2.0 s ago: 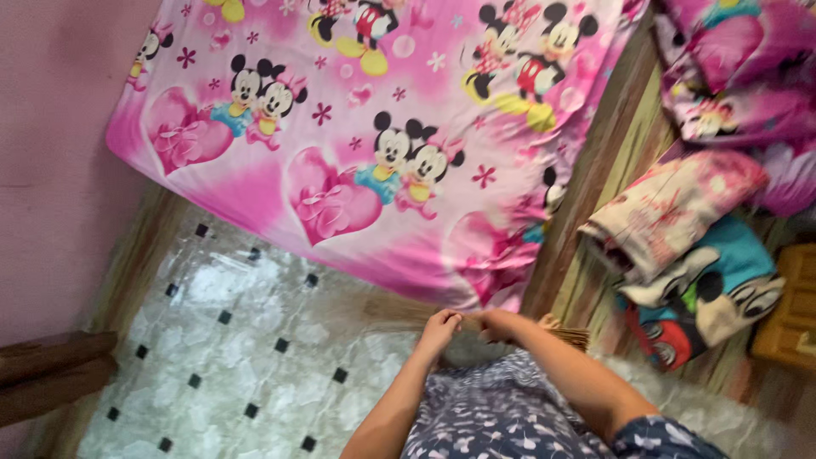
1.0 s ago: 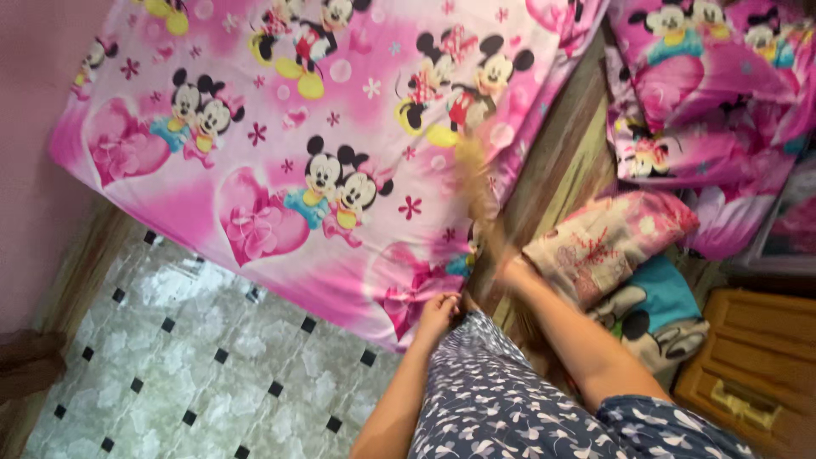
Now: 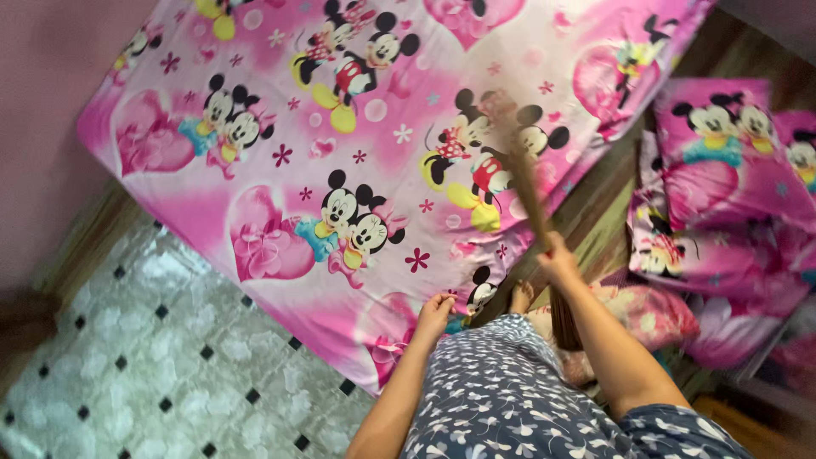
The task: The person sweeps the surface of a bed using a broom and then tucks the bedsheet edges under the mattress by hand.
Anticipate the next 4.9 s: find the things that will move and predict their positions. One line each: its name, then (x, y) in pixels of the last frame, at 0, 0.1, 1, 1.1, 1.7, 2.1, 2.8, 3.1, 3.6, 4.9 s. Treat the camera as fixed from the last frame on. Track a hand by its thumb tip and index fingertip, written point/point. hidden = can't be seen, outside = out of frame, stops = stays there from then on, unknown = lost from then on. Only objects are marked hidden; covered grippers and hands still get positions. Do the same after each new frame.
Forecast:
stick broom with red binding: (533, 210) (549, 207) (526, 239) (547, 177) (543, 146) (505, 178) (563, 138) (587, 89) (612, 44) (636, 29)
left hand: (453, 297)/(459, 296) (461, 290)/(467, 289) (526, 223)/(530, 222) (522, 224)/(526, 223) (527, 201)/(531, 202) (540, 173)/(543, 174) (586, 147)/(589, 147) (593, 139)/(595, 139) (595, 134)/(599, 133) (667, 59)/(669, 60)
right hand: (529, 258)/(535, 242) (532, 256)/(536, 240) (569, 251)/(555, 235) (583, 215)/(579, 199) (581, 183)/(577, 169) (562, 187)/(550, 180) (614, 140)/(597, 128) (613, 123)/(602, 112) (624, 90)/(619, 80) (673, 51)/(658, 41)

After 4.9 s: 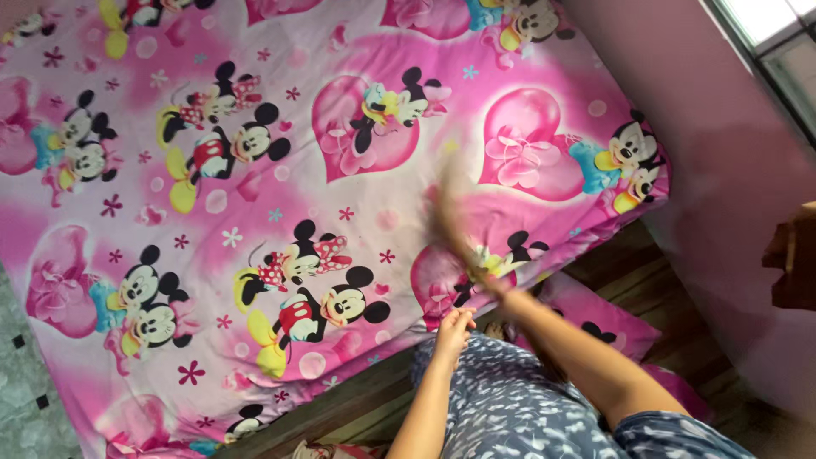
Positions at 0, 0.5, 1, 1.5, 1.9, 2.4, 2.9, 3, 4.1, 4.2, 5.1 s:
stick broom with red binding: (469, 259) (490, 257) (534, 217) (561, 182) (462, 260) (522, 211) (522, 156) (442, 228) (432, 248) (416, 283) (440, 243)
left hand: (466, 315)/(472, 314) (452, 332)/(458, 330) (484, 307)/(490, 306) (512, 269)/(518, 270) (493, 272)/(497, 271) (517, 272)/(522, 273) (492, 240)/(493, 235) (471, 231)/(470, 226) (431, 254)/(427, 251) (433, 257)/(428, 254) (477, 245)/(475, 240)
right hand: (487, 303)/(485, 282) (492, 308)/(490, 288) (526, 264)/(533, 248) (565, 222)/(565, 198) (520, 269)/(507, 254) (545, 234)/(542, 223) (517, 194)/(518, 187) (483, 235)/(470, 221) (454, 259)/(441, 248) (454, 272)/(437, 265) (483, 247)/(474, 229)

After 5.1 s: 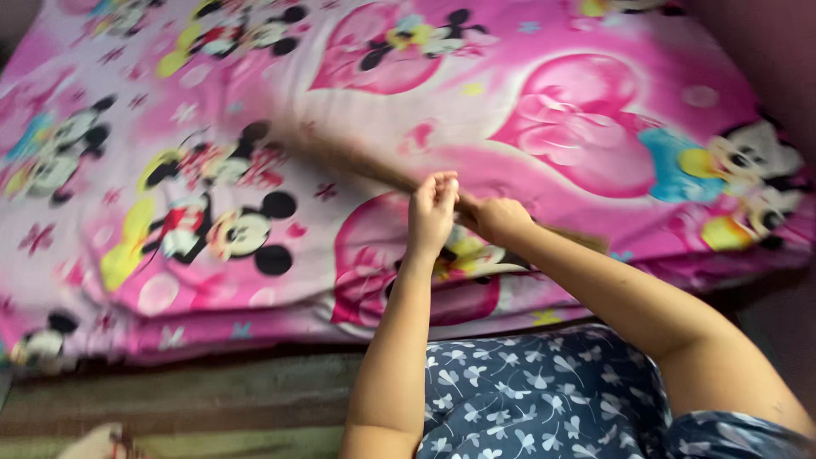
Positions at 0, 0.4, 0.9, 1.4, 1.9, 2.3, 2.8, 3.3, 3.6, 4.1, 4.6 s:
stick broom with red binding: (408, 184) (654, 129) (650, 66) (664, 43) (634, 22) (483, 64) (460, 83) (557, 87) (739, 95) (745, 191) (796, 231)
left hand: (452, 181)/(454, 177) (508, 192)/(509, 191) (498, 168)/(497, 166) (478, 153)/(478, 152) (510, 126)/(501, 113) (500, 115)/(496, 104) (498, 122)/(493, 108) (497, 128)/(489, 114) (516, 165)/(503, 146) (603, 202)/(594, 217) (616, 246)/(619, 260)
right hand: (468, 216)/(465, 186) (640, 169)/(650, 158) (636, 103)/(646, 101) (642, 75)/(656, 74) (623, 55)/(640, 48) (535, 91)/(538, 81) (521, 103)/(520, 88) (585, 119)/(593, 106) (716, 149)/(739, 138) (730, 235)/(759, 222) (765, 274)/(792, 269)

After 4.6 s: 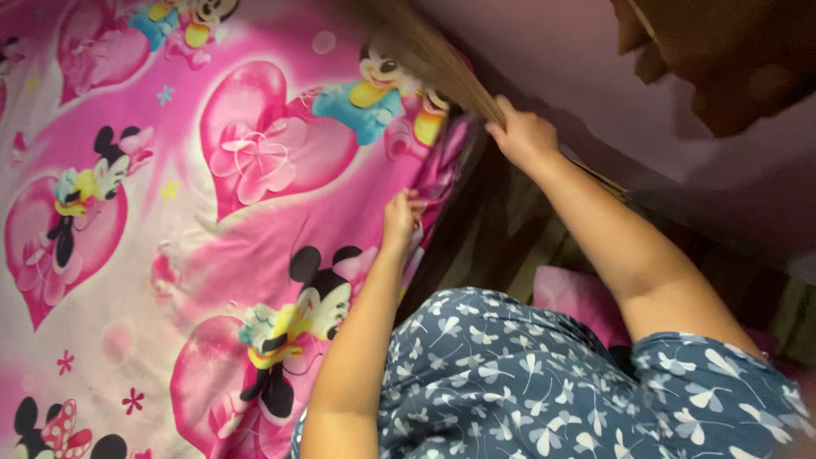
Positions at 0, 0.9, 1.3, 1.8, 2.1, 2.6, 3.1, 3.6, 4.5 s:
stick broom with red binding: (465, 89) (283, 108) (223, 201) (266, 161) (351, 132) (355, 128) (302, 131) (352, 113) (303, 128)
pink Mickey Mouse bedsheet: (179, 217) (179, 217) (179, 217) (179, 217) (212, 205) (223, 196) (214, 196) (208, 209) (202, 219)
left hand: (402, 191)/(417, 195) (384, 163)/(396, 172) (266, 193)/(276, 197) (304, 164)/(315, 174) (369, 151)/(375, 159) (360, 145)/(366, 153) (329, 145)/(336, 153) (379, 117)/(386, 129) (315, 125)/(325, 135)
right hand: (480, 133)/(491, 113) (392, 195)/(392, 145) (483, 128)/(494, 117) (467, 134)/(477, 118) (461, 129)/(473, 122) (482, 117)/(477, 117) (487, 128)/(488, 127) (486, 131)/(488, 130) (483, 125)/(481, 129)

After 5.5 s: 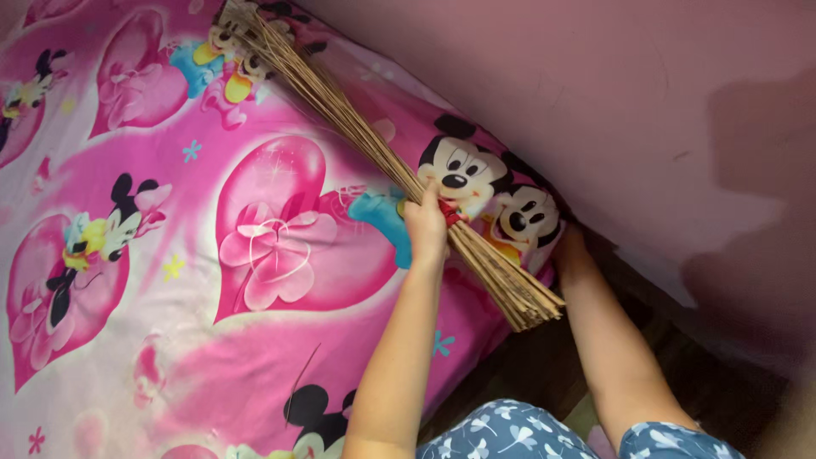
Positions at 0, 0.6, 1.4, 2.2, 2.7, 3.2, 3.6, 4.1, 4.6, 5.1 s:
stick broom with red binding: (398, 172) (381, 166) (361, 185) (310, 191) (206, 297) (152, 392) outside outside outside (190, 373)
pink Mickey Mouse bedsheet: (217, 255) (158, 279) (90, 383) (64, 441) outside outside outside outside (108, 456) (103, 438)
left hand: (430, 180)/(437, 190) (419, 191)/(427, 201) (307, 262)/(321, 265) (188, 434)/(178, 447) outside outside outside outside outside outside
right hand: (543, 202)/(532, 205) (563, 208)/(580, 204) (410, 250)/(392, 208) (344, 266)/(326, 232) (270, 351)/(247, 326) (214, 434)/(171, 429) outside/(220, 447) outside outside (219, 424)/(223, 403)

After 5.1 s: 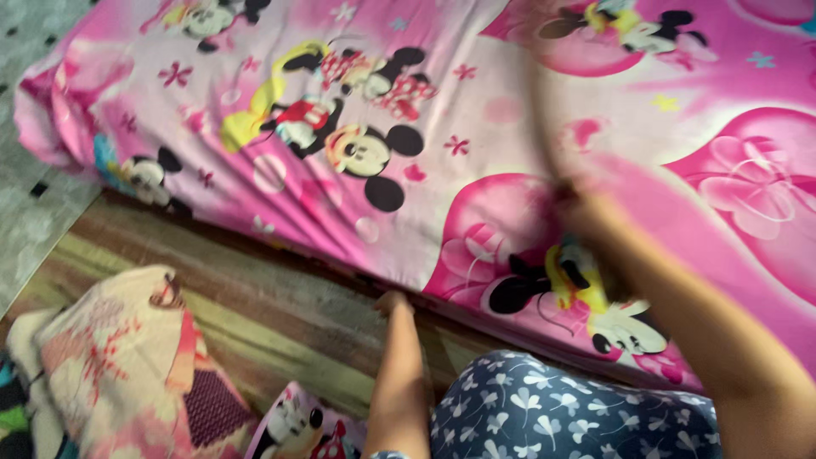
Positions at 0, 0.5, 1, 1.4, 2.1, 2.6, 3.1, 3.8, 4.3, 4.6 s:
stick broom with red binding: (551, 159) (673, 137) outside outside outside outside stops
pink Mickey Mouse bedsheet: (446, 115) (457, 107) (457, 107) (457, 107) (457, 107) (457, 107) (610, 37) (647, 8) (631, 29) (616, 32)
left hand: (379, 277)/(392, 282) (392, 199)/(368, 198) (659, 187)/(642, 172) (705, 142)/(694, 142) (789, 174)/(761, 124) (802, 191)/(745, 145) (811, 194)/(753, 147) outside/(786, 142) outside (806, 141)/(792, 79)
right hand: (556, 207)/(561, 200) (649, 174)/(665, 164) outside (804, 149)/outside outside outside outside outside outside outside

